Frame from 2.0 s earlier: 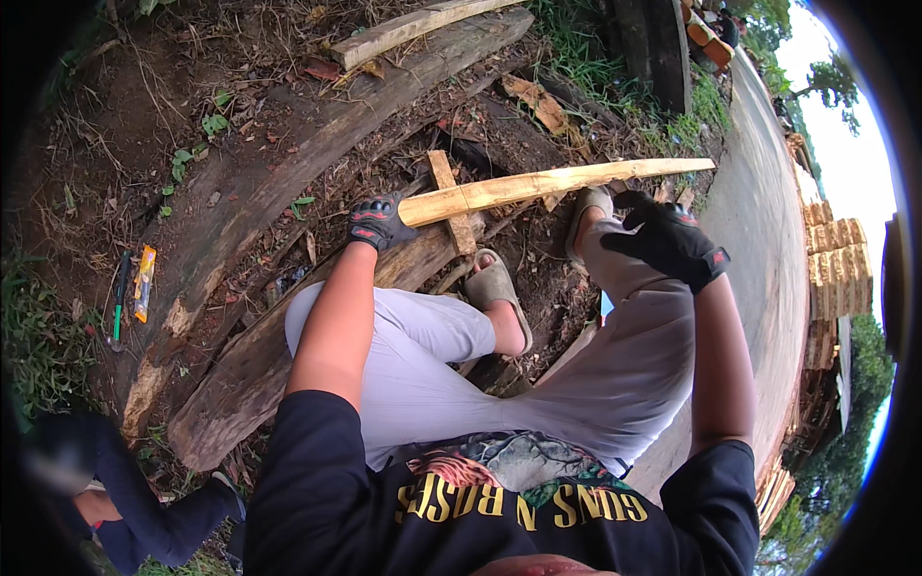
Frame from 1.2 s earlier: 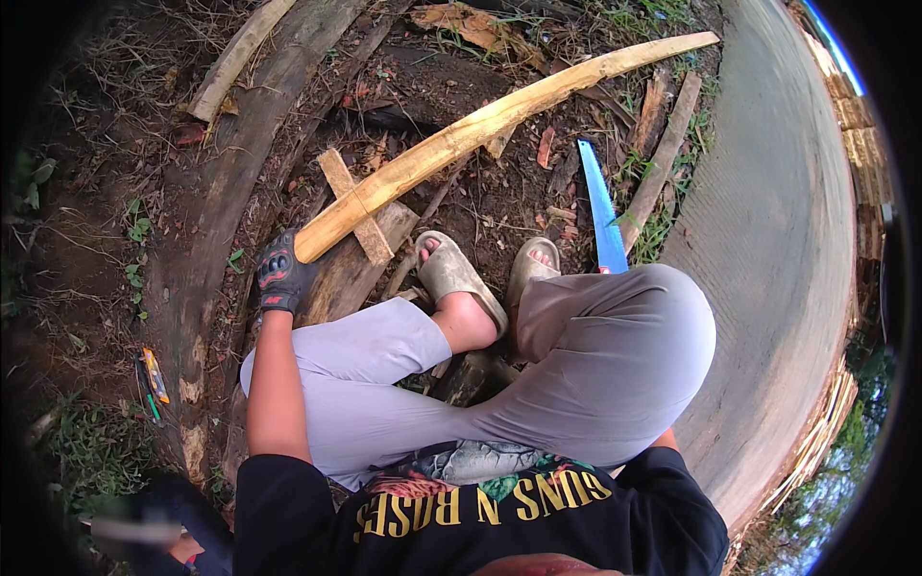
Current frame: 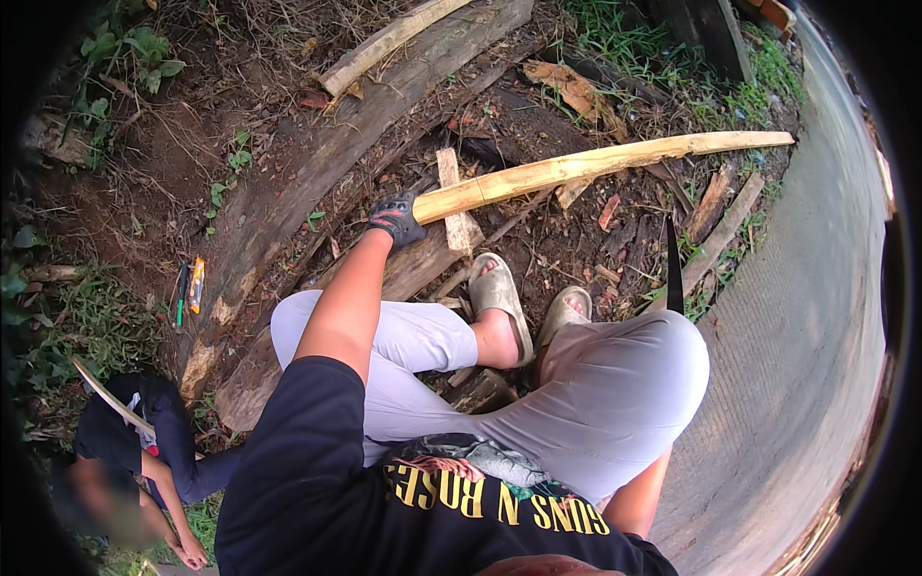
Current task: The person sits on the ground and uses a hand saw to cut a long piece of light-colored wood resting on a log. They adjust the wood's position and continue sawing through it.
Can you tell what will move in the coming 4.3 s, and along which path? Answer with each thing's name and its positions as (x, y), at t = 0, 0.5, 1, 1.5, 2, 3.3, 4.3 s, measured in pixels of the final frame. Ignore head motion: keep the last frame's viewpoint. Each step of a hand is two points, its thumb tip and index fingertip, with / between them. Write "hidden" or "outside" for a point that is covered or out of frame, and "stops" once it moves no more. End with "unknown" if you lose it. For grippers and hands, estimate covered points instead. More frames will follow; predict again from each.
long light-colored wooden stick: (576, 166) (562, 169) (558, 178) (546, 171) stops
hand saw with red handle: (674, 288) (790, 264) (575, 232) (520, 229) (526, 239) (479, 170) (477, 162)
left hand: (422, 229)/(416, 200) (453, 264)/(481, 226) (498, 262)/(495, 237) (447, 222)/(427, 186) (448, 230)/(429, 205) (449, 225)/(436, 211) (450, 225)/(436, 212)
right hand: (680, 370)/(678, 357) (813, 341)/(818, 307) (621, 272)/(623, 241) (532, 276)/(541, 244) (536, 283)/(545, 257) (490, 185)/(501, 173) (489, 168)/(499, 159)

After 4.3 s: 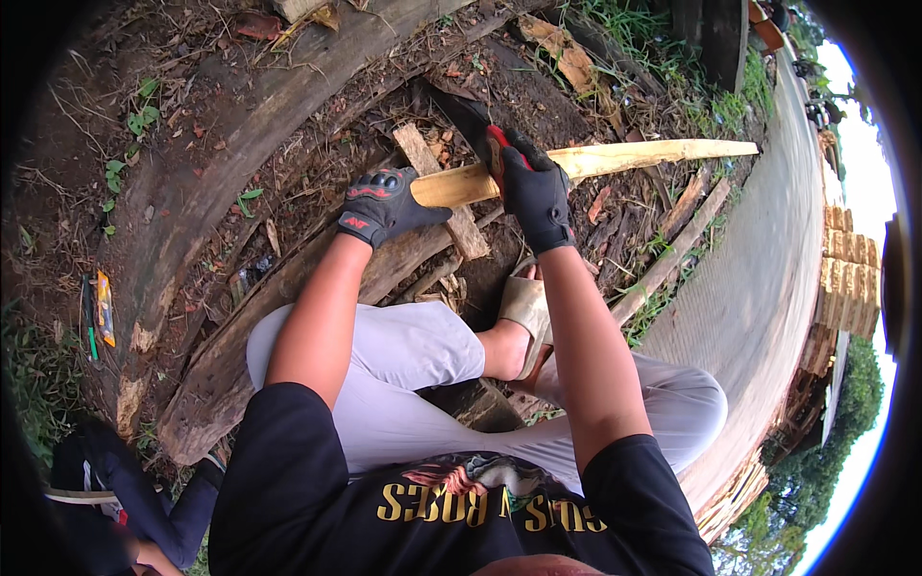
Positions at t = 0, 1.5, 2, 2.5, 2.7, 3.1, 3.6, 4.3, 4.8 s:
long light-colored wooden stick: (573, 161) (552, 166) (560, 163) (555, 165) (544, 164) (561, 164) (543, 162) stops
hand saw with red handle: (486, 141) (548, 256) (487, 146) (566, 265) (522, 209) (497, 161) (541, 238) (518, 197) (517, 199)
right hand: (508, 155)/(513, 140) (587, 310)/(591, 272) (508, 158)/(512, 138) (609, 331)/(617, 281) (555, 250)/(561, 221) (521, 178)/(526, 158) (585, 290)/(592, 252) (552, 238)/(555, 209) (549, 239)/(551, 209)

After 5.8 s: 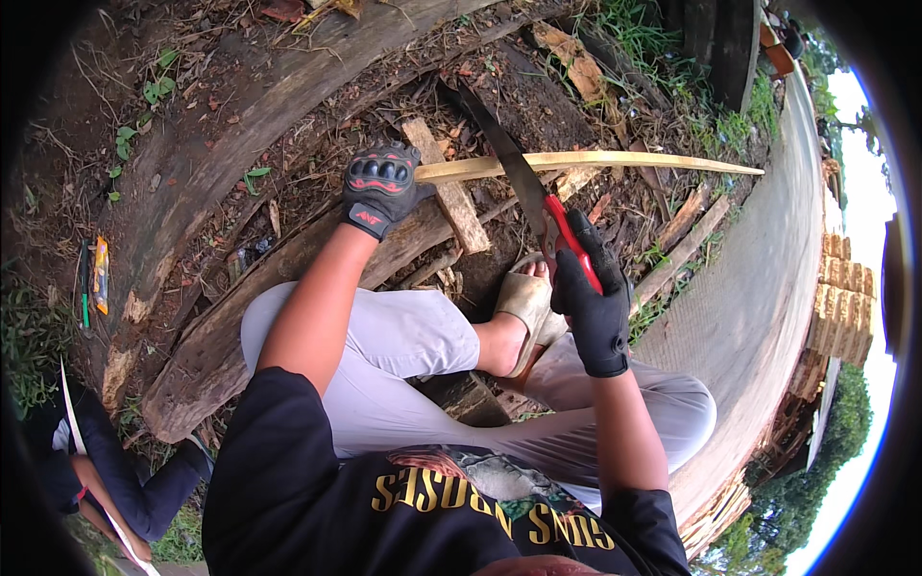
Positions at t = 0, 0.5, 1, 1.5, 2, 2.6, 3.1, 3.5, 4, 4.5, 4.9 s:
long light-colored wooden stick: (565, 160) (560, 158) (559, 156) (565, 158) (563, 161) (579, 159) (589, 158) (555, 160) (561, 162) (568, 158) (571, 161)
hand saw with red handle: (537, 206) (558, 263) (556, 207) (529, 186) (563, 268) (505, 140) (502, 135) (558, 239) (563, 236) (498, 141) (523, 186)
left hand: (430, 188)/(408, 169) (449, 189)/(429, 168) (453, 187)/(435, 166) (454, 188)/(435, 169) (450, 184)/(435, 161) (456, 187)/(437, 172) stops
right hand: (561, 256)/(572, 218) (597, 343)/(608, 302) (610, 249)/(608, 217) (566, 228)/(567, 205) (607, 340)/(608, 307) (529, 148)/(534, 137) (530, 140)/(531, 132) (613, 302)/(614, 266) (617, 288)/(613, 260) (528, 159)/(531, 144) (537, 242)/(551, 210)

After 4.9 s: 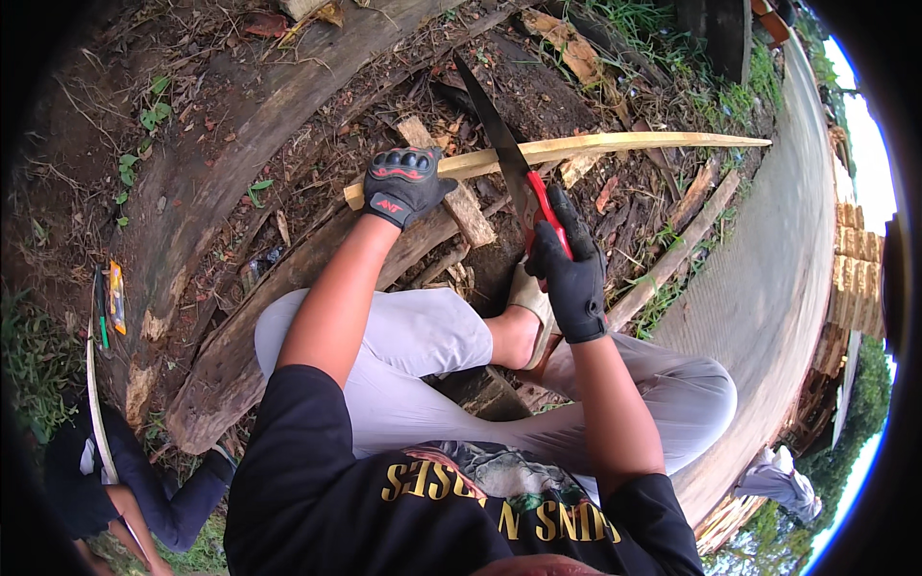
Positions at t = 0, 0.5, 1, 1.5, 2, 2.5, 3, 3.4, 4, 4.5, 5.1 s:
hand saw with red handle: (519, 176) (577, 257) (496, 138) (578, 245) (520, 180) (530, 179) (586, 271) (523, 178) (558, 242) (546, 232) (520, 182)
left hand: (453, 186)/(431, 166) (453, 184)/(431, 164) (454, 186)/(432, 169) (452, 183)/(430, 162) (454, 187)/(434, 167) (457, 183)/(438, 164) (459, 198)/(439, 176) (460, 202)/(441, 183) (455, 197)/(436, 178) stops
right hand: (538, 230)/(550, 197) (635, 326)/(635, 285) (520, 161)/(527, 141) (641, 310)/(633, 275) (552, 210)/(555, 188) (567, 217)/(570, 190) (645, 340)/(644, 297) (552, 204)/(557, 180) (606, 300)/(605, 268) (596, 282)/(597, 247) (550, 222)/(554, 195)

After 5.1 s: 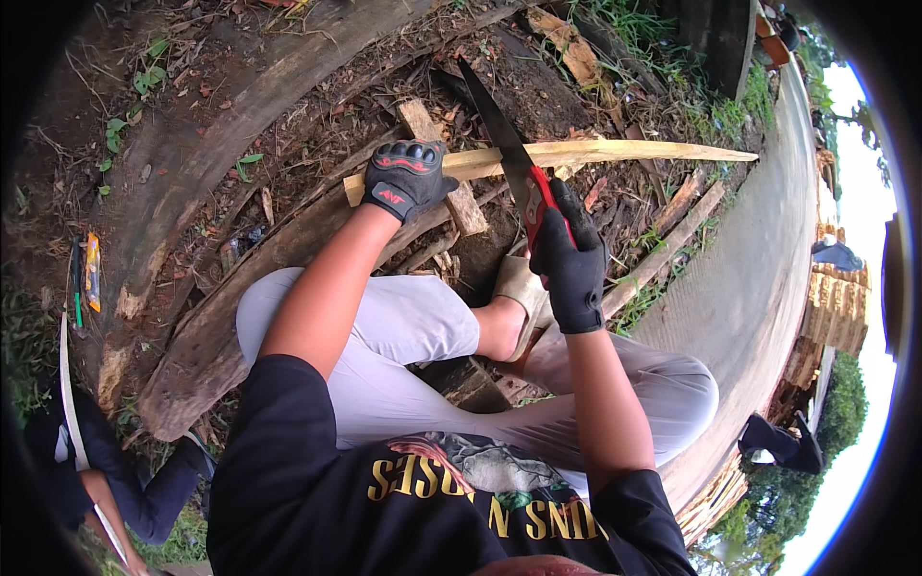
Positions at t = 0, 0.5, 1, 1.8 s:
hand saw with red handle: (520, 173) (573, 270) (496, 129) (560, 252)
right hand: (548, 215)/(552, 188) (621, 334)/(620, 299) (520, 152)/(526, 134) (607, 307)/(604, 275)

